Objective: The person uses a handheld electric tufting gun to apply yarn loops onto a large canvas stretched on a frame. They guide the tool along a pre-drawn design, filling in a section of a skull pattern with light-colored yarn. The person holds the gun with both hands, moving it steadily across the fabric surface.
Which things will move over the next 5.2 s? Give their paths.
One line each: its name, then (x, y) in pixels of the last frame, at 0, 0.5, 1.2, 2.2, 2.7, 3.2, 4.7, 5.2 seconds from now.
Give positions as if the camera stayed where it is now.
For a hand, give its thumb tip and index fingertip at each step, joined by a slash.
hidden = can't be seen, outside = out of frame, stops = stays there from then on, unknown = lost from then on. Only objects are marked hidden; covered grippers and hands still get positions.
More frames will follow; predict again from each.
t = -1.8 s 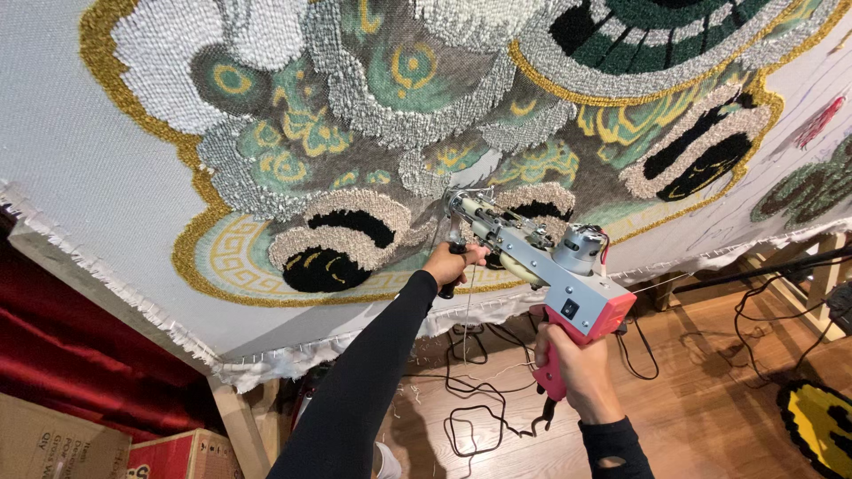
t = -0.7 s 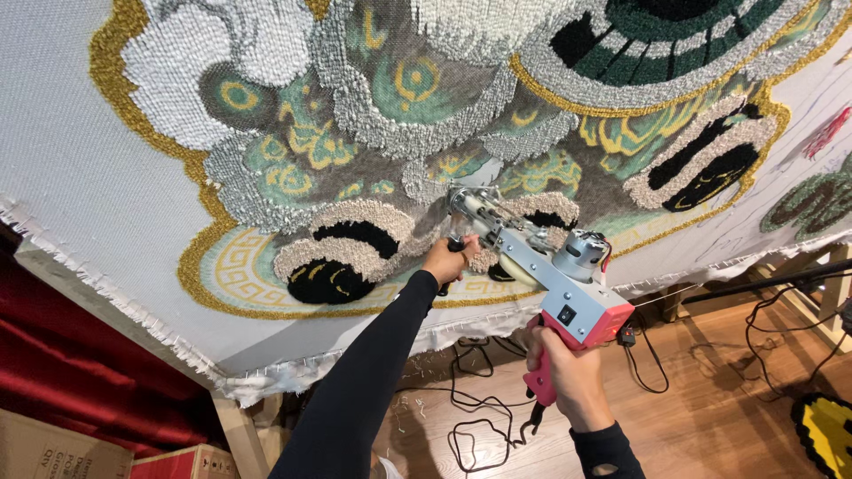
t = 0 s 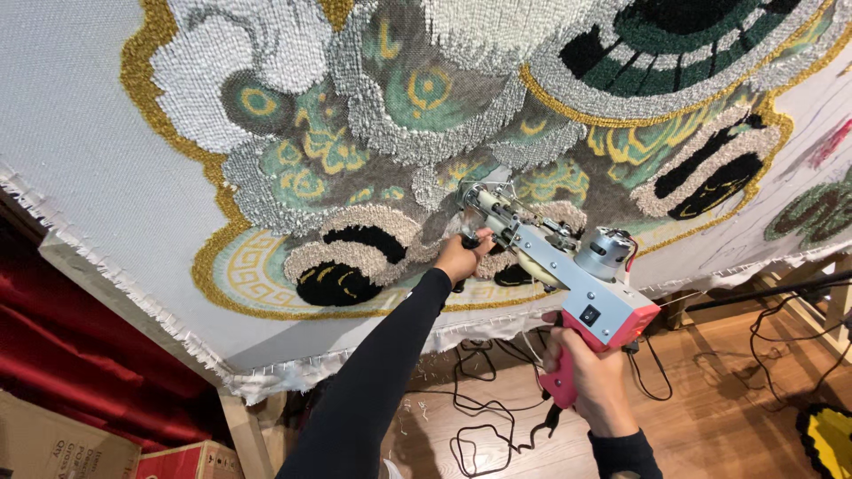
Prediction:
pink and silver tufting gun: (570, 277) (612, 285) (627, 307) (595, 301) (549, 282) (554, 282) (642, 287) (617, 292)
left hand: (492, 240)/(493, 240) (527, 260)/(524, 259) (533, 283)/(536, 280) (510, 282)/(507, 280) (469, 252)/(456, 262) (470, 248)/(457, 255) (547, 266)/(547, 269) (514, 274)/(521, 275)
right hand: (558, 332)/(553, 323) (618, 355)/(600, 335) (639, 381)/(614, 359) (596, 359)/(577, 344) (541, 335)/(538, 329) (544, 335)/(539, 326) (660, 361)/(643, 343) (621, 353)/(601, 340)

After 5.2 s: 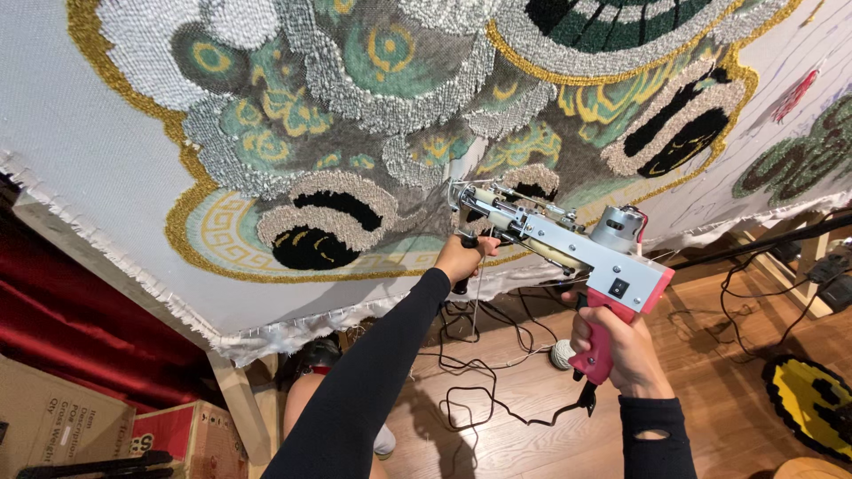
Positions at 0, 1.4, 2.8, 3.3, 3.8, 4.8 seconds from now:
pink and silver tufting gun: (586, 254) (536, 239) (602, 250) (589, 256) (570, 248) (527, 240)
left hand: (490, 242)/(498, 243) (466, 211)/(465, 217) (515, 234)/(515, 237) (497, 246)/(500, 251) (489, 236)/(487, 244) (459, 209)/(460, 214)
right hand: (584, 311)/(567, 300) (520, 285)/(518, 281) (611, 315)/(589, 299) (591, 313)/(569, 301) (567, 300)/(551, 289) (513, 282)/(509, 280)

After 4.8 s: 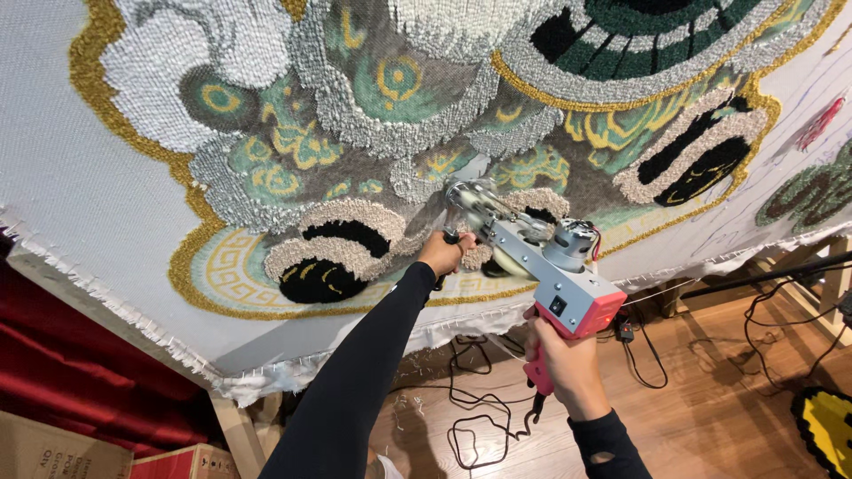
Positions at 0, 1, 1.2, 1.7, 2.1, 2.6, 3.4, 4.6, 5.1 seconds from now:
pink and silver tufting gun: (546, 271) (613, 267) (632, 277) (649, 287) (635, 295) (620, 289) (577, 286) (599, 287) (547, 281)
left hand: (473, 237)/(474, 241) (522, 254)/(519, 243) (540, 258)/(531, 262) (548, 268)/(552, 270) (532, 283)/(536, 286) (518, 285)/(521, 290) (498, 257)/(497, 269) (506, 274)/(502, 285) (473, 252)/(470, 258)
right hand: (536, 320)/(530, 317) (620, 335)/(613, 328) (640, 349)/(621, 335) (669, 362)/(643, 345) (648, 363)/(623, 345) (632, 355)/(608, 342) (579, 342)/(571, 335) (605, 348)/(583, 335) (532, 333)/(527, 325)

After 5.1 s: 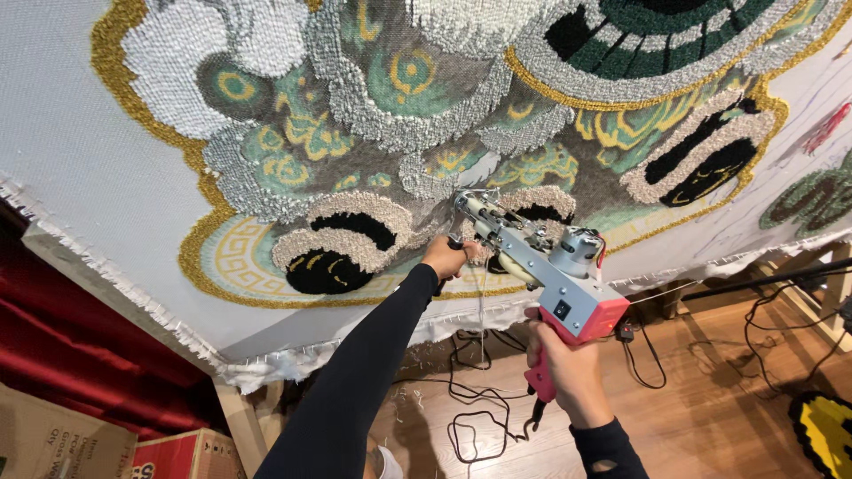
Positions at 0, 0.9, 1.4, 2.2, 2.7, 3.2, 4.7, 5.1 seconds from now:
pink and silver tufting gun: (550, 277) (554, 273) (559, 263) (621, 264) (629, 283) (614, 285) (569, 268) (573, 261)
left hand: (477, 247)/(474, 254) (482, 237)/(481, 235) (484, 229)/(483, 229) (530, 247)/(534, 254) (530, 263)/(530, 258) (519, 276)/(520, 277) (488, 234)/(483, 250) (487, 229)/(481, 242)
right hand: (535, 325)/(530, 318) (542, 318)/(539, 318) (550, 311)/(548, 311) (634, 331)/(626, 325) (641, 350)/(618, 329) (621, 343)/(597, 326) (559, 318)/(554, 313) (562, 310)/(559, 309)

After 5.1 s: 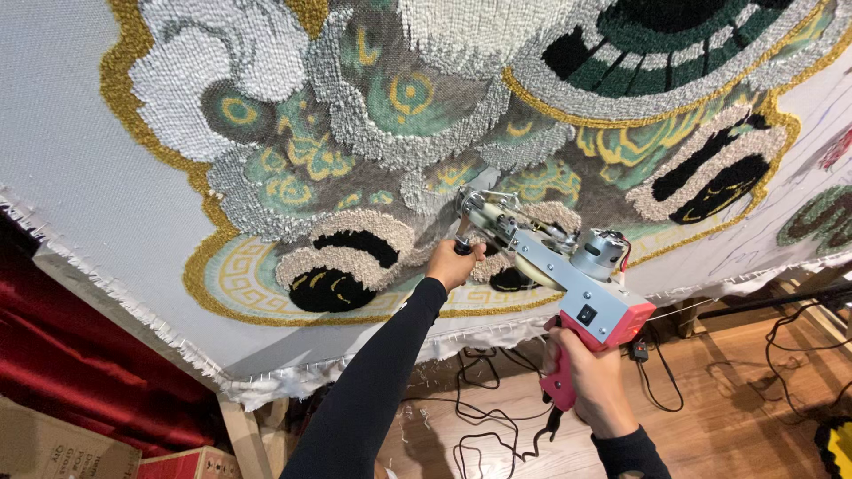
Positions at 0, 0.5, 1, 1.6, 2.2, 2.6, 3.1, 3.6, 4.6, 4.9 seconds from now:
pink and silver tufting gun: (567, 281) (571, 278) (631, 299) (620, 316) (606, 309) (581, 300) (557, 294) (560, 286) (587, 287) (640, 297)
left hand: (484, 247)/(478, 261) (483, 245)/(480, 254) (534, 271)/(532, 279) (525, 293)/(522, 296) (517, 292)/(518, 296) (506, 281)/(499, 288) (483, 258)/(471, 269) (481, 252)/(479, 255) (507, 255)/(502, 251) (538, 268)/(537, 270)
right hand: (554, 330)/(551, 330) (559, 333)/(552, 326) (637, 371)/(616, 352) (624, 381)/(602, 362) (609, 367)/(589, 353) (578, 358)/(567, 341) (546, 342)/(547, 343) (548, 337)/(543, 330) (581, 347)/(572, 332) (647, 368)/(636, 358)

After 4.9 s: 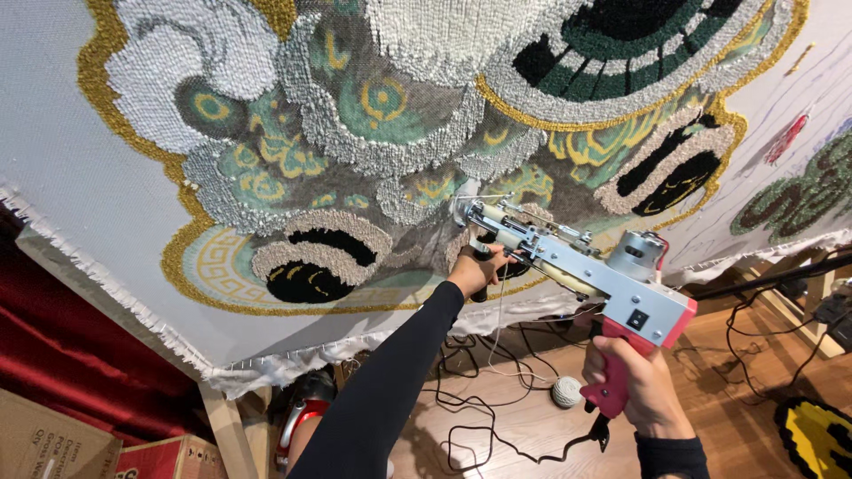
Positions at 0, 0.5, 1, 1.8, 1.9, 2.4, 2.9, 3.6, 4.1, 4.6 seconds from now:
pink and silver tufting gun: (596, 278) (586, 298) (580, 294) (524, 285) (525, 285) (526, 273) (529, 265) (591, 273) (584, 295) (575, 290)
left hand: (505, 256)/(505, 257) (495, 284)/(499, 285) (492, 282)/(493, 287) (458, 256)/(459, 256) (458, 256)/(460, 258) (456, 242)/(458, 243) (459, 236)/(460, 237) (504, 250)/(503, 252) (498, 276)/(498, 281) (487, 278)/(490, 284)
right hand: (600, 341)/(591, 333) (587, 354)/(568, 338) (580, 350)/(561, 335) (516, 330)/(514, 326) (513, 329)/(511, 327) (513, 317)/(511, 314) (515, 310)/(512, 309) (594, 334)/(580, 320) (585, 353)/(568, 336) (574, 345)/(557, 331)

